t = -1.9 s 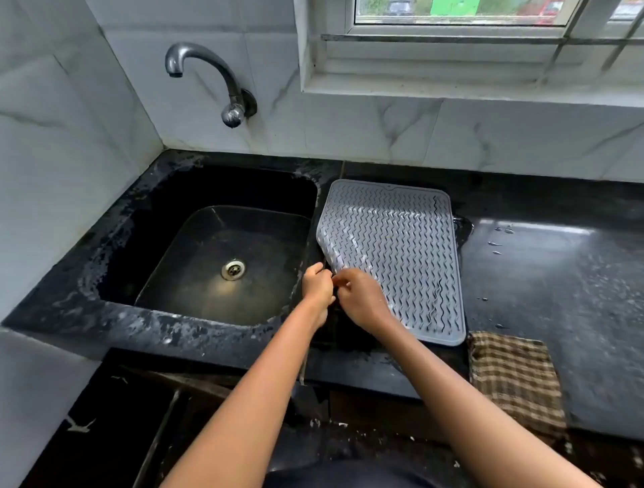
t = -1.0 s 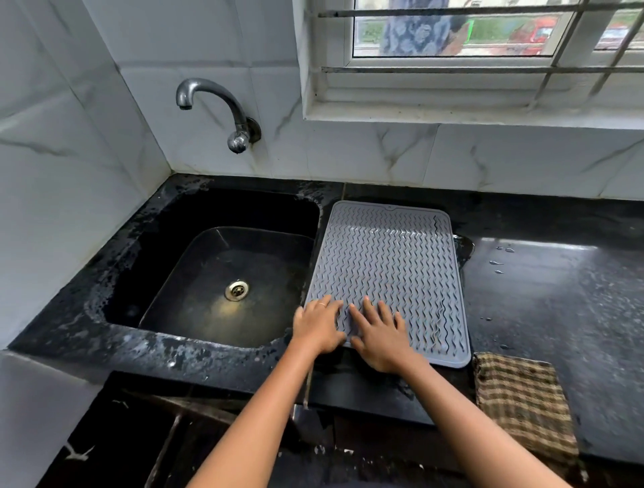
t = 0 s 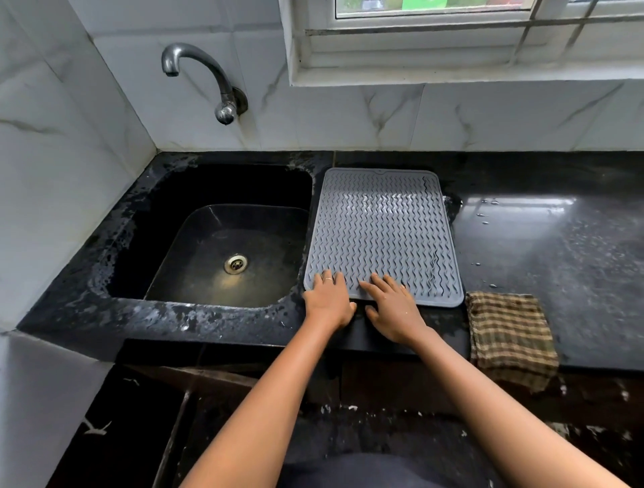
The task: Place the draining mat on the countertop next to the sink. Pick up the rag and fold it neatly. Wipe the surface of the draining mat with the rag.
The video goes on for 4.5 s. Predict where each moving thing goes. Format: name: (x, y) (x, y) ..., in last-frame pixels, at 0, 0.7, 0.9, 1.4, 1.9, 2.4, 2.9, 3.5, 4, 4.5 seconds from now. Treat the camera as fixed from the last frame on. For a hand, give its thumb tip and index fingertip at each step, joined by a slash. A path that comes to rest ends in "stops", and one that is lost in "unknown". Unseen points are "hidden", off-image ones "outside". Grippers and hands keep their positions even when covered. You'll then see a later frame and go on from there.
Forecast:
brown checkered rag: (510, 336) (498, 340) (500, 341) (500, 340) (489, 293) (470, 284) (411, 241) (428, 243) (418, 167) (424, 203)
left hand: (353, 299)/(337, 268) (478, 317)/(462, 291) (496, 323)/(468, 284) (508, 327)/(486, 319) (494, 262)/(441, 244) (466, 289)/(444, 274) (419, 225)/(423, 224) (416, 186)/(427, 214) (400, 191)/(396, 177) (397, 191)/(395, 175)
right hand: (367, 304)/(361, 279) (485, 311)/(477, 289) (499, 321)/(495, 287) (524, 333)/(532, 320) (543, 285)/(507, 251) (499, 266)/(481, 237) (433, 199)/(436, 176) (425, 236)/(412, 215) (424, 173)/(419, 154) (421, 208)/(416, 187)

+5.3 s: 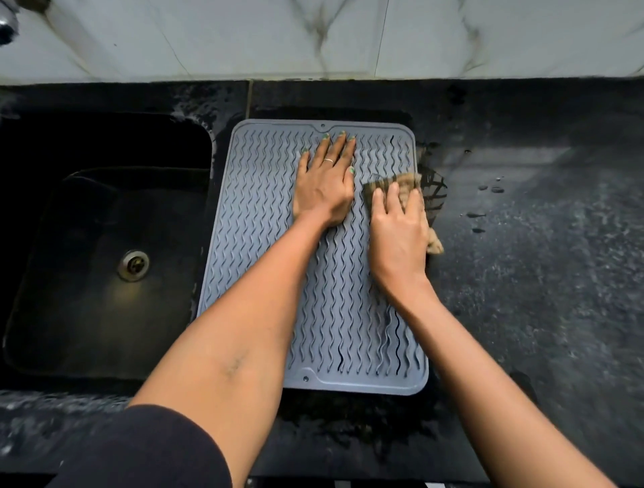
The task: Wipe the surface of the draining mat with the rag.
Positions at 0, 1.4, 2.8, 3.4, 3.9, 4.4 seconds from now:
brown checkered rag: (401, 199) (395, 186) (391, 240) (395, 296) (396, 361) (416, 178)
left hand: (347, 165)/(347, 134) (346, 207)/(343, 173) (342, 254)/(335, 215) (339, 274)/(329, 240) (351, 306)/(334, 265) (323, 206)/(321, 182)
right hand: (391, 220)/(388, 184) (371, 210)/(371, 172) (411, 245)/(397, 227) (384, 307)/(374, 295) (389, 378)/(372, 356) (483, 110)/(478, 108)

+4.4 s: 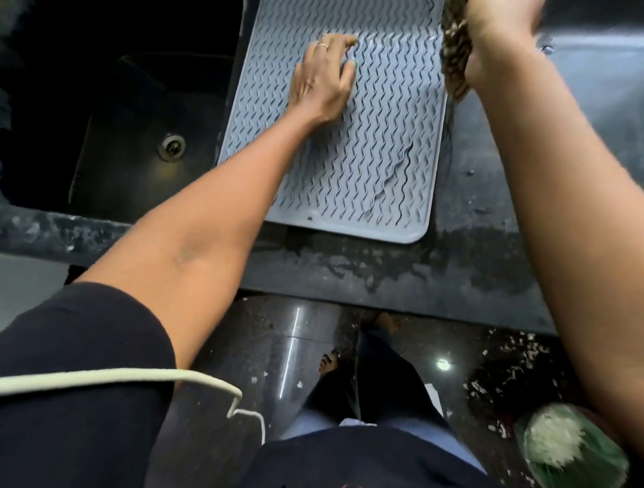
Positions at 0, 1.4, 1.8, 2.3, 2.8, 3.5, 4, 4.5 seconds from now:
brown checkered rag: (455, 48) outside (382, 68) outside (350, 78) (349, 113) (360, 94) (344, 217)
left hand: (346, 55)/(348, 34) (353, 23)/outside (352, 25)/outside (351, 24)/outside (355, 27)/outside (332, 78)/(333, 41) (319, 123)/(317, 87) (321, 125)/(318, 89)
right hand: outside (365, 6)/outside (372, 84)/(363, 75) (374, 11)/outside (363, 69)/(351, 72) (355, 131)/(359, 130) (355, 121)/(361, 89) (356, 231)/(350, 227)

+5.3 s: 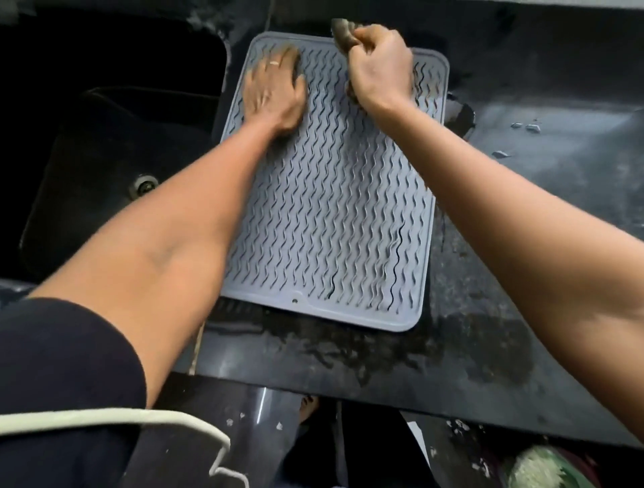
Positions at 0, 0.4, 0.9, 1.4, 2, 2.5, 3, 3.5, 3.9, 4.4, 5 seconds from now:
brown checkered rag: (348, 40) (351, 53) (335, 106) (319, 187) (315, 195) (304, 213) (292, 285) (321, 48) (332, 115) (344, 74) (333, 101)
left hand: (302, 74)/(292, 45) (299, 72)/(294, 38) (299, 71)/(294, 38) (297, 70)/(293, 40) (281, 161)/(277, 125) (274, 204)/(277, 172) (274, 227)/(270, 191) (286, 91)/(277, 54) (263, 82)/(274, 53) (261, 75)/(279, 47) (265, 130)/(272, 89)
right hand: (359, 46)/(352, 34) (338, 65)/(344, 41) (330, 84)/(332, 107) (306, 194)/(309, 184) (302, 193)/(312, 188) (288, 216)/(296, 204) (280, 273)/(294, 293) (334, 65)/(326, 30) (303, 120)/(283, 102) (309, 102)/(296, 49) (297, 130)/(283, 74)

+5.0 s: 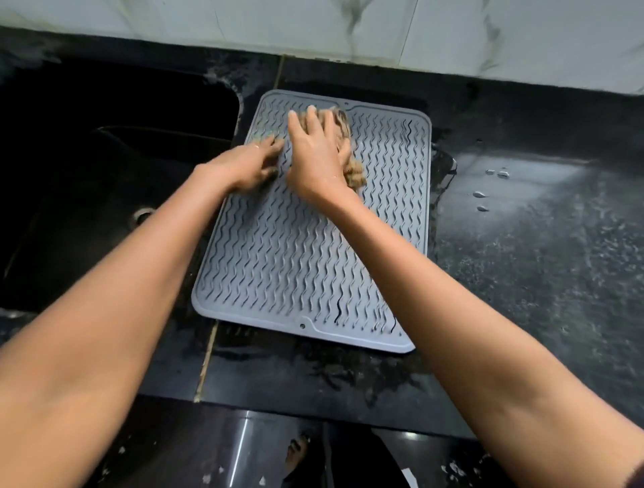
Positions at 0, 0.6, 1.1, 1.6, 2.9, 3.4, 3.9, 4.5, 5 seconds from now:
brown checkered rag: (337, 146) (302, 225) (321, 322) (304, 63) (302, 173) (283, 176) (275, 205) (253, 308) (288, 300)
left hand: (274, 169)/(281, 134) (262, 193)/(282, 160) (245, 208)/(279, 178) (274, 101)/(281, 97) (280, 97)/(270, 91) (257, 74)/(255, 92) (208, 121)/(233, 151) (190, 197)/(232, 203) (277, 263)/(277, 267)
right hand: (305, 169)/(294, 123) (259, 232)/(248, 225) (254, 327)/(249, 324) (306, 96)/(298, 50) (262, 177)/(252, 170) (261, 200)/(244, 181) (239, 244)/(227, 204) (279, 308)/(240, 283) (338, 298)/(338, 280)

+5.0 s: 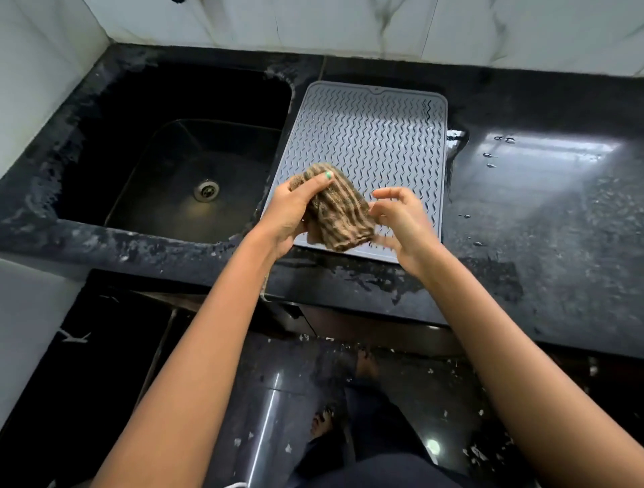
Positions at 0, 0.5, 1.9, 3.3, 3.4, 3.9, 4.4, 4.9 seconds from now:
brown checkered rag: (336, 208) (386, 187) (424, 99) (433, 169) (433, 169) (427, 230) (379, 225) (295, 230)
left hand: (330, 177)/(329, 184) (356, 143)/(369, 169) (357, 117)/(336, 98) (409, 168)/(408, 143) (407, 182)/(404, 156) (395, 225)/(392, 195) (308, 217)/(321, 212) (284, 189)/(294, 190)
right hand: (373, 210)/(372, 197) (377, 184)/(384, 171) (438, 97)/(424, 92) (443, 172)/(436, 166) (446, 168)/(436, 164) (428, 254)/(425, 241) (388, 220)/(369, 223) (299, 239)/(274, 228)

